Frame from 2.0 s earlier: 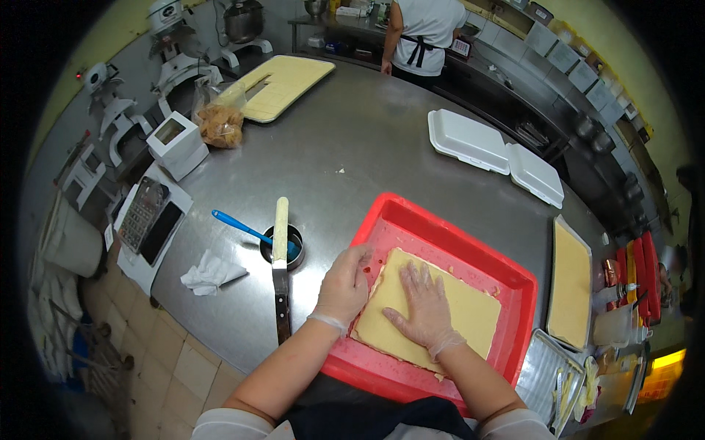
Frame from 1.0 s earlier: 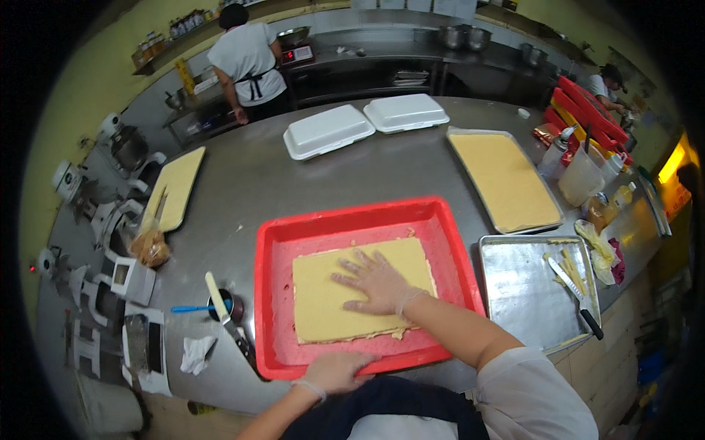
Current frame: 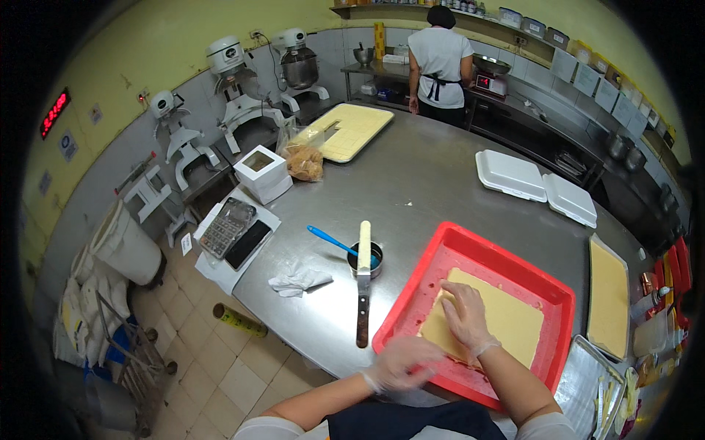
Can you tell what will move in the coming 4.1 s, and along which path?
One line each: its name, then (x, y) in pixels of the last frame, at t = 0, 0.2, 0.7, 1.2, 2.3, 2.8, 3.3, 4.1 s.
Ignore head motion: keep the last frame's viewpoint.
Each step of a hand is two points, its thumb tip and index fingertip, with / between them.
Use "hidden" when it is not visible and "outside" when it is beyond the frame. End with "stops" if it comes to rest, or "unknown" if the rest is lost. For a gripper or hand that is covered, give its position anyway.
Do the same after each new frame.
offset spatula with wooden handle: (363, 280) (363, 280) (364, 264) (601, 347) (665, 342) (659, 362) (660, 381) (669, 329)
left hand: (431, 366)/(434, 348) (366, 317)/(345, 300) (361, 311)/(356, 299) (578, 381)/(584, 350) (554, 369)/(556, 350) (560, 373)/(563, 350) (561, 370)/(563, 347) (549, 367)/(550, 350)
right hand: (441, 305)/(442, 282) (390, 298)/(391, 278) (459, 336)/(465, 315) (571, 376)/(583, 358) (661, 354)/(663, 345) (654, 377)/(655, 368) unknown

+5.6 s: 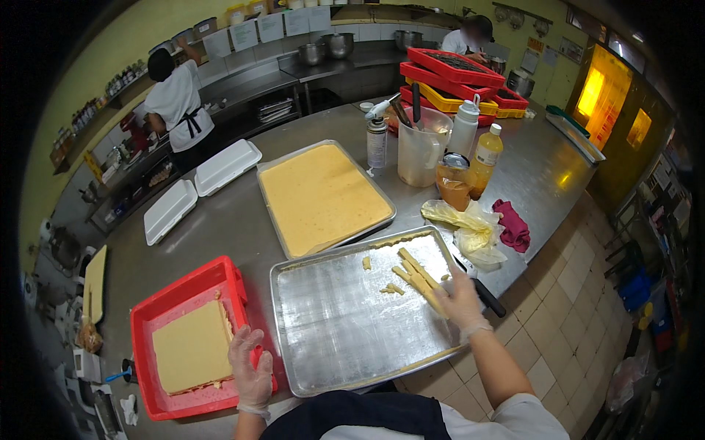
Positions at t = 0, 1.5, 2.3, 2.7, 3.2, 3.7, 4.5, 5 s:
serrated knife with black handle: (471, 279) (471, 279) (471, 279) (471, 279) (471, 279) (471, 279) (471, 279) (499, 285)
bare metal sheet pan: (366, 311) (366, 311) (371, 306) (365, 307) (385, 286) (533, 269) (539, 196) (539, 196)
crumpled plastic piping bags with yellow cream: (468, 229) (468, 229) (458, 221) (380, 288) (544, 198) stops
sheet pan of golden sponge cake: (324, 198) (324, 198) (324, 198) (324, 198) (324, 198) (324, 198) (324, 197) (369, 244)
left hand: (268, 356)/(260, 337) (271, 344)/(265, 328) (272, 348)/(270, 330) (289, 339)/(273, 320) (283, 312)/(282, 298) (447, 237)/(439, 231) (347, 245)/(342, 246) (431, 270)/(429, 274)
right hand: (438, 290)/(453, 266) (434, 246)/(450, 231) (461, 241)/(465, 225) (409, 291)/(422, 262) (477, 286)/(478, 293) (583, 322)/(580, 317) (503, 286)/(503, 276) (503, 326)/(504, 313)

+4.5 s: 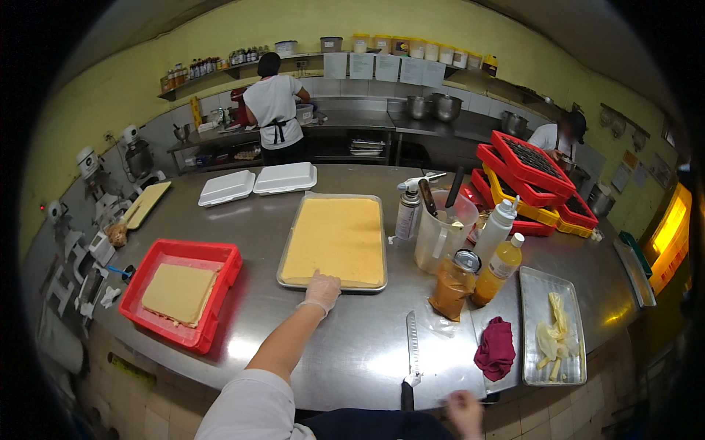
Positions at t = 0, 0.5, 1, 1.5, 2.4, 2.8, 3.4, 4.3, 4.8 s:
serrated knife with black handle: (413, 368) (445, 399) (454, 361) (391, 345) (341, 349) (317, 349) stops
sheet pan of golden sponge cake: (335, 242) (338, 297) (352, 332) (315, 346) (211, 316) stops
small metal cup: (129, 274) (129, 274) (129, 274) (129, 274) (129, 274) (135, 280) (129, 265) (141, 262) (145, 261)
blue silicone pastry brush: (117, 269) (117, 269) (117, 269) (117, 269) (117, 269) (125, 269) (133, 254) (166, 296) (158, 290)
left hand: (337, 291)/(332, 289) (390, 350)/(387, 353) (301, 296)/(283, 285) (286, 362)/(284, 355) (139, 289)/(123, 283) (148, 285)/(139, 279) (142, 277)/(130, 256) (153, 279)/(144, 247) (157, 278)/(147, 245)
right hand: (454, 402)/(464, 393) (432, 438)/(445, 428) (440, 421)/(449, 407) (407, 392)/(420, 383) (130, 269)/(129, 254) (126, 274)/(131, 274) (137, 253)/(142, 254) (178, 290)/(179, 293) (169, 284)/(171, 287)

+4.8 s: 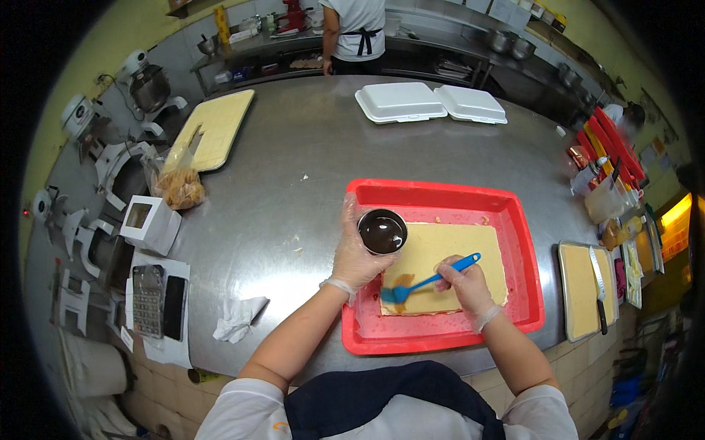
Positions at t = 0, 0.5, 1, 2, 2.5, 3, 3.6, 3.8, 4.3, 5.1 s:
small metal cup: (382, 232) (385, 236) (382, 233) (331, 234) (338, 239) (365, 243) (348, 239) (348, 240) (359, 244) (362, 240)
blue silicone pastry brush: (432, 278) (477, 235) (430, 231) (420, 226) (434, 200) (431, 237) (439, 261) (433, 266) (436, 276) (449, 234)
left hand: (398, 255)/(347, 196) (398, 258)/(356, 195) (398, 257)/(350, 193) (362, 255)/(301, 198) (366, 262)/(312, 200) (384, 269)/(342, 202) (374, 265)/(322, 201) (373, 266)/(321, 203) (383, 269)/(333, 202) (382, 267)/(329, 204)
right hand: (447, 261)/(445, 264) (496, 226)/(489, 229) (457, 224)/(450, 224) (432, 209)/(431, 216) (459, 181)/(455, 187) (466, 223)/(458, 227) (455, 246)/(451, 250) (447, 245)/(444, 250) (448, 248)/(446, 258) (467, 224)/(459, 228)

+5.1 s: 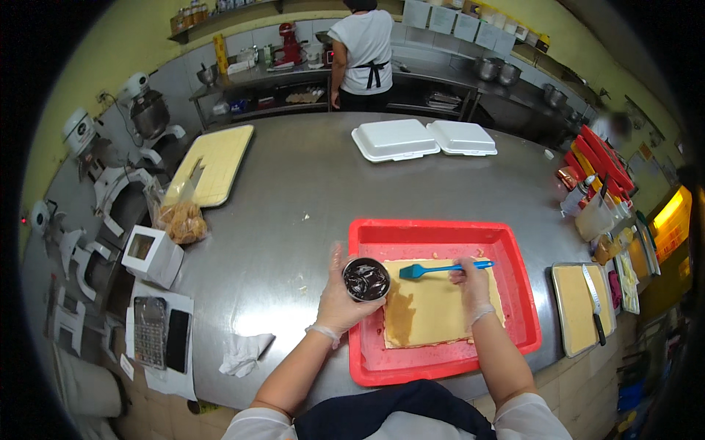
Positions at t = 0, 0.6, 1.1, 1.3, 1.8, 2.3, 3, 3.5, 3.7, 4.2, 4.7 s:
small metal cup: (366, 279) (352, 277) (373, 283) (392, 287) (361, 288) (363, 316) (421, 319) (385, 336) (388, 346) (388, 345) (385, 333)
blue silicone pastry brush: (446, 268) (431, 257) (459, 254) (435, 278) (446, 286) (432, 257) (446, 286) (443, 290) (437, 298) (443, 275) (463, 322)
left hand: (384, 303)/(333, 245) (372, 300)/(316, 244) (389, 306)/(342, 244) (403, 311)/(367, 244) (378, 311)/(326, 251) (386, 333)/(319, 287) (439, 330)/(379, 302) (408, 341)/(334, 330) (413, 346)/(334, 339) (412, 348)/(336, 339) (409, 337)/(338, 324)
right hand: (463, 257)/(455, 262) (443, 244)/(437, 252) (481, 242)/(473, 246) (442, 268)/(436, 274) (459, 270)/(454, 279) (437, 244)/(433, 252) (445, 274)/(443, 282) (446, 273)/(444, 281) (439, 277)/(437, 285) (446, 263)/(442, 270) (466, 325)/(460, 319)

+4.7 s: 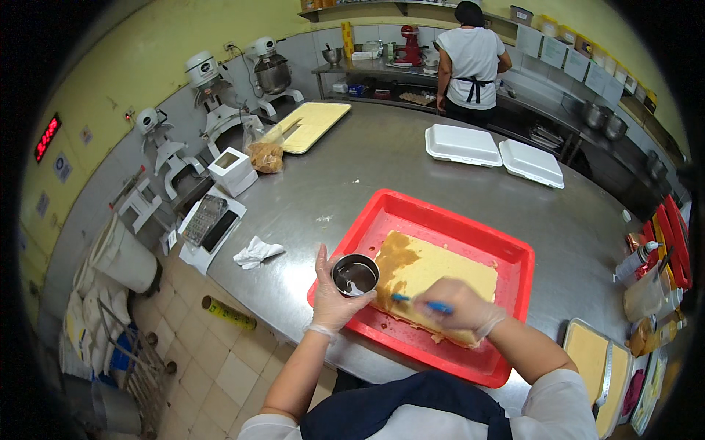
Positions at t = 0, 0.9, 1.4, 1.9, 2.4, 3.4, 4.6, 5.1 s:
small metal cup: (355, 276) (376, 280) (370, 277) (378, 276) (381, 268) (373, 263) stops
blue silicone pastry brush: (424, 302) (479, 278) (448, 262) (439, 252) (457, 244) (435, 256) (461, 257) (452, 263)
left hand: (375, 295)/(320, 247) (393, 301)/(340, 245) (388, 297)/(331, 248) (396, 299)/(343, 242) (399, 290)/(347, 238) (391, 282)/(335, 236) (394, 286)/(338, 236) (391, 280)/(335, 236)
right hand: (426, 307)/(421, 297) (481, 257)/(479, 269) (452, 250)/(450, 260) (448, 240)/(442, 249) (475, 237)/(466, 241) (439, 247)/(436, 252) (476, 245)/(470, 251) (463, 250)/(458, 256)

